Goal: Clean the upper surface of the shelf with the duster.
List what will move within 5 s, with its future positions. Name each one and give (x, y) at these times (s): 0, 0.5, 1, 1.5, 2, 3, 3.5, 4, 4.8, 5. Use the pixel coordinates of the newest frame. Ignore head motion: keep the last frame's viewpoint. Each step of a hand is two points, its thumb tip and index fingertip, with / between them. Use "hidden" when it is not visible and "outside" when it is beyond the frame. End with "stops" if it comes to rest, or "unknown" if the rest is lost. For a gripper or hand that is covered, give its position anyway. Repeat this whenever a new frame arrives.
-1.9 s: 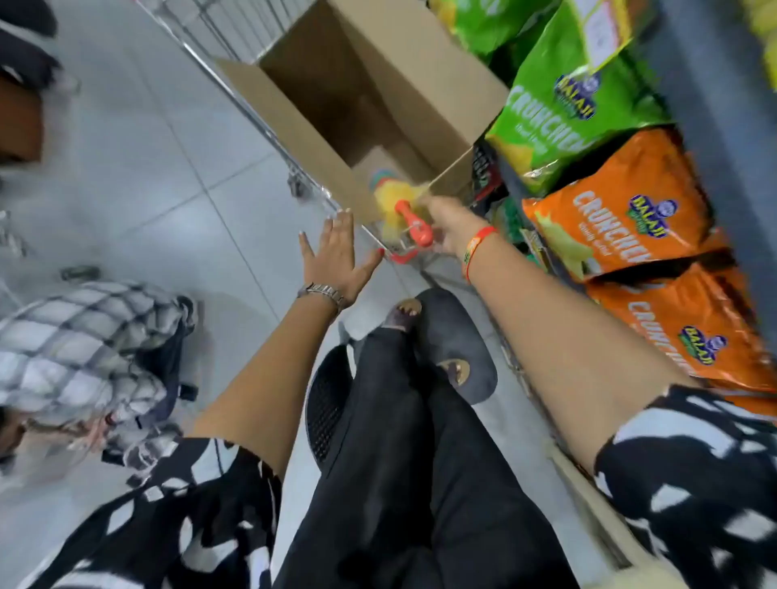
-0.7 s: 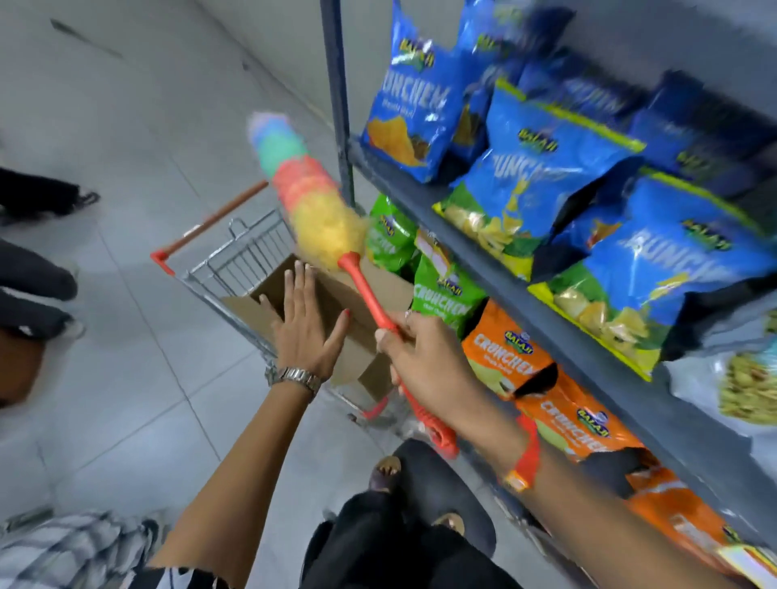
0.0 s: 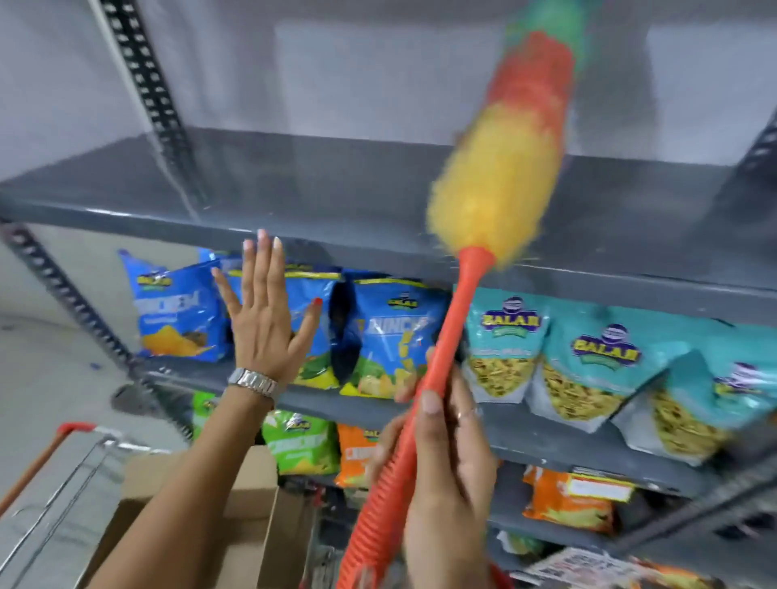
rainbow duster with red handle: (500, 176) outside (514, 195) (338, 173) (306, 116) (327, 126) (280, 160) (312, 132) (473, 190) (492, 181)
left hand: (316, 290)/(271, 238) (357, 244)/(325, 197) (354, 243)/(322, 193) (291, 231)/(249, 187) (305, 222)/(265, 171) (332, 225)/(311, 188) (297, 210)/(282, 181) (297, 215)/(279, 179) (471, 238)/(446, 196) (470, 237)/(447, 197)
right hand: (412, 381)/(417, 345) (588, 282)/(597, 272) (404, 312)/(399, 291) (320, 273)/(321, 280) (420, 191)/(415, 188) (418, 144)/(426, 143) (379, 173)/(404, 184) (399, 148)/(421, 156) (583, 199)/(612, 204) (597, 191)/(626, 195)

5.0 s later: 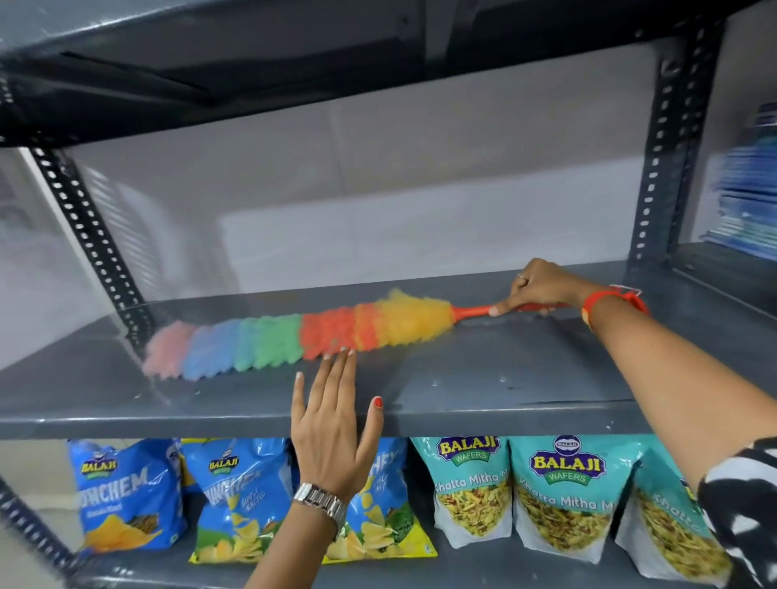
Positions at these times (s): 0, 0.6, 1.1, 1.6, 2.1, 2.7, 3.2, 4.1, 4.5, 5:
rainbow duster with red handle: (401, 321) (369, 283) (335, 308) (276, 293) (207, 320) (206, 322) (369, 323) (454, 291) (344, 330) (327, 295)
left hand: (372, 391)/(350, 353) (361, 393)/(339, 350) (326, 391)/(308, 356) (307, 390)/(287, 349) (246, 392)/(233, 360) (242, 393)/(227, 365) (375, 391)/(361, 353) (456, 402)/(438, 360) (391, 406)/(369, 363) (392, 407)/(373, 365)
right hand: (489, 317)/(518, 313) (442, 282)/(476, 288) (413, 304)/(436, 303) (347, 287)/(375, 291) (296, 315)/(324, 310) (305, 309)/(334, 308) (454, 316)/(490, 317) (535, 292)/(570, 299) (433, 320)/(468, 321) (394, 289)/(428, 289)

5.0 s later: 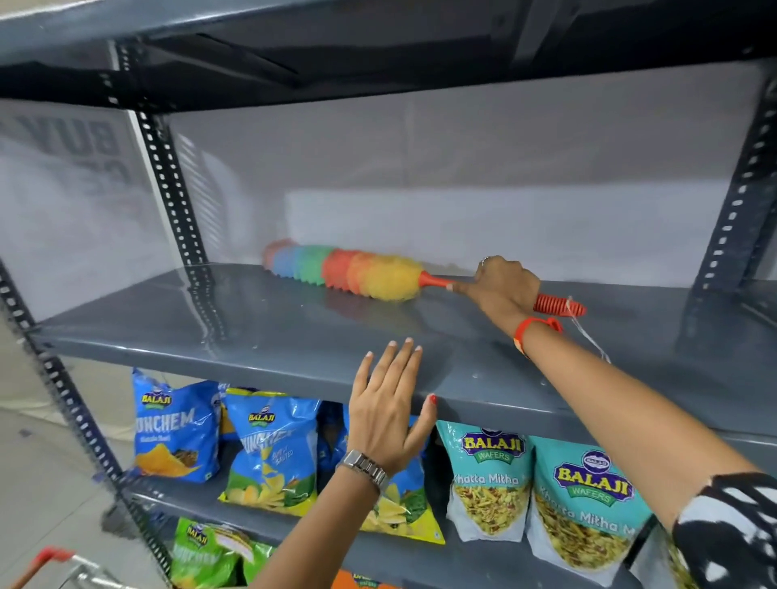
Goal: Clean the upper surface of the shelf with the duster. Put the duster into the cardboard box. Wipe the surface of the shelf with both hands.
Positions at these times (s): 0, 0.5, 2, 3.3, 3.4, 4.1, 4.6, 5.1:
rainbow duster with red handle: (386, 277) (206, 334) outside outside outside hidden hidden hidden
left hand: (432, 391)/(419, 350) (340, 442)/(324, 395) outside (118, 429)/(67, 394) (141, 388)/(91, 350) (341, 256)/(298, 205) (410, 186)/(363, 126) (445, 179)/(397, 109)
right hand: (446, 282)/(478, 287) (320, 319)/(358, 314) outside (148, 413)/(158, 350) (173, 375)/(181, 313) (383, 250)/(413, 193) (470, 187)/(511, 114) (488, 184)/(538, 112)

